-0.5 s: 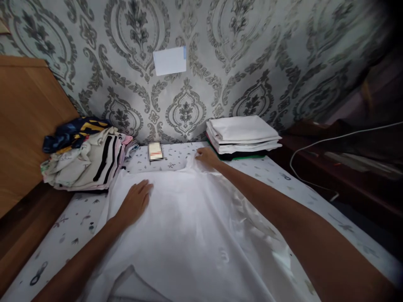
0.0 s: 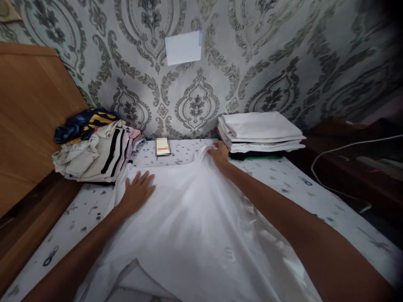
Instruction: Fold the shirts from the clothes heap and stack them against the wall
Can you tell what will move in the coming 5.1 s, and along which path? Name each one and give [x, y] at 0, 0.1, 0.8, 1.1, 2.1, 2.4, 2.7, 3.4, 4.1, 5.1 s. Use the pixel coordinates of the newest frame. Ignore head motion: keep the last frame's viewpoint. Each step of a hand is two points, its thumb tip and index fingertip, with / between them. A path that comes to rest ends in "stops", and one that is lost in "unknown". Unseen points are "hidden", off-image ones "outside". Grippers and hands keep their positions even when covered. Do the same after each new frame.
white T-shirt: [192, 220] [191, 219] [195, 233] [199, 232] [206, 232] [209, 228] [206, 231] [209, 239] [214, 264] [211, 239]
left hand: [152, 186]/[153, 176] [146, 183]/[145, 173] [220, 165]/[223, 165] [224, 163]/[227, 163] [261, 234]/[258, 216] [267, 254]/[262, 232] [270, 279]/[262, 246] [136, 278]/[152, 265] [190, 301]/[184, 294] [201, 229]/[201, 207]
right hand: [210, 149]/[210, 143] [213, 151]/[211, 143] [251, 182]/[251, 184] [259, 181]/[256, 181] [311, 256]/[317, 264] [330, 261]/[330, 262] [336, 273]/[330, 256] outside outside [258, 261]/[247, 234]

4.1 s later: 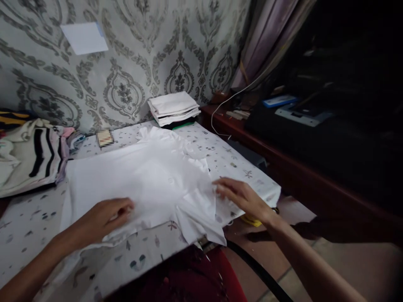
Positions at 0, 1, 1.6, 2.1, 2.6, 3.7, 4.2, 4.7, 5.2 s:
white T-shirt: [144, 186] [151, 183] [144, 186] [143, 186] [145, 178] [129, 187] [135, 186] [142, 182] [148, 187]
left hand: [131, 210]/[132, 214] [143, 179]/[143, 168] [119, 165]/[117, 158] [90, 164]/[89, 159] [63, 225]/[69, 208] [31, 276]/[25, 272] [89, 266]/[100, 270] [115, 218]/[123, 212] [108, 161]/[110, 156]
right hand: [216, 187]/[212, 188] [175, 179]/[172, 170] [146, 164]/[143, 161] [132, 148]/[130, 145] [119, 176]/[117, 176] [125, 226]/[127, 225] [157, 232]/[161, 239] [148, 193]/[144, 191] [153, 138]/[152, 138]

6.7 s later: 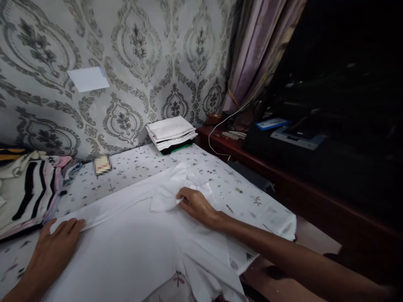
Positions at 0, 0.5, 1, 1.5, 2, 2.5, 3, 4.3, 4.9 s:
white T-shirt: [142, 239] [145, 237] [150, 233] [151, 230] [148, 234] [144, 237] [146, 236] [135, 242] [124, 233]
left hand: [68, 236]/[85, 227] [64, 241]/[75, 231] [48, 245]/[58, 240] [40, 243]/[54, 231] [82, 223]/[80, 211] [157, 209]/[162, 210] [166, 207]/[165, 194] unknown
right hand: [184, 202]/[178, 202] [177, 170]/[174, 171] [185, 166]/[184, 166] [180, 167]/[182, 166] [177, 174]/[174, 168] [176, 184]/[178, 183] [177, 185]/[178, 183] [238, 273]/[221, 268] [206, 206]/[202, 211]

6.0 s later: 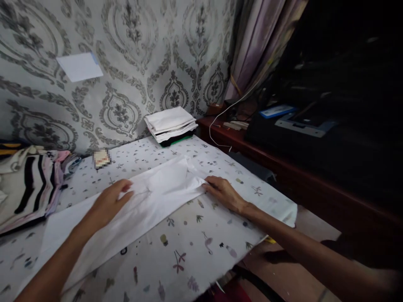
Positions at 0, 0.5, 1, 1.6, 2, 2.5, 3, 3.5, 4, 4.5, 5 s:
white T-shirt: [135, 208] [145, 202] [152, 196] [157, 195] [153, 195] [148, 197] [147, 200] [141, 198] [136, 203] [120, 211] [129, 205]
left hand: [130, 191]/[131, 188] [159, 169]/[155, 172] [156, 170]/[153, 173] [154, 172]/[152, 174] [155, 171]/[154, 174] [144, 180]/[143, 178] [167, 195]/[165, 183] [77, 248]/[70, 251] [40, 255]/[40, 255] [83, 257]/[91, 231] [41, 246]/[51, 247]
right hand: [202, 182]/[208, 190] [203, 179]/[211, 186] [208, 187]/[212, 186] [218, 186]/[205, 180] [216, 185]/[210, 189] [216, 185]/[212, 189] [179, 196]/[171, 183] [171, 196]/[164, 188] [147, 213]/[137, 200] [116, 254]/[102, 240] [116, 246]/[106, 235]

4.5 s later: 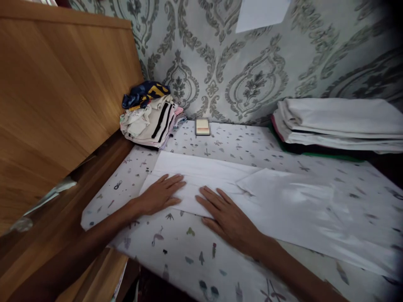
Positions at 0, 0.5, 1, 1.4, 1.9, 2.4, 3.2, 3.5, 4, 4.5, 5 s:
left hand: [179, 198]/[186, 184] [156, 168]/[158, 172] [153, 173]/[153, 175] [154, 172]/[153, 173] [170, 179]/[171, 166] [168, 179]/[171, 166] [168, 179]/[171, 166] [168, 178]/[171, 166] [168, 177]/[171, 165] [153, 156]/[155, 154] [163, 157]/[160, 157]
right hand: [202, 220]/[194, 198] [205, 215]/[198, 197] [220, 200]/[210, 194] [229, 198]/[219, 198] [238, 202]/[222, 191] [275, 184]/[277, 175] [276, 185]/[268, 177] [243, 195]/[241, 199] [201, 214]/[194, 189] [187, 226]/[179, 210] [147, 193]/[144, 192]

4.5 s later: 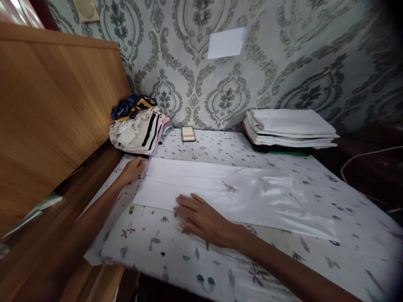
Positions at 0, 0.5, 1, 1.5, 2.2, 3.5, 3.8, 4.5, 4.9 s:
white T-shirt: [222, 190] [224, 193] [243, 198] [252, 198] [254, 198] [245, 196] [246, 195] [248, 197] [249, 198]
left hand: [144, 164]/[146, 162] [154, 164]/[150, 164] [167, 152]/[164, 149] [215, 164]/[211, 163] [213, 163]/[211, 163] [191, 162]/[193, 160] [198, 162]/[197, 163] [188, 180]/[189, 181] [175, 228]/[192, 218]
right hand: [181, 225]/[173, 212] [141, 200]/[138, 199] [165, 199]/[170, 195] [226, 216]/[227, 210] [227, 206]/[222, 204] [206, 172]/[207, 163] [206, 173]/[207, 164] [205, 173]/[206, 166] [189, 183]/[188, 179]

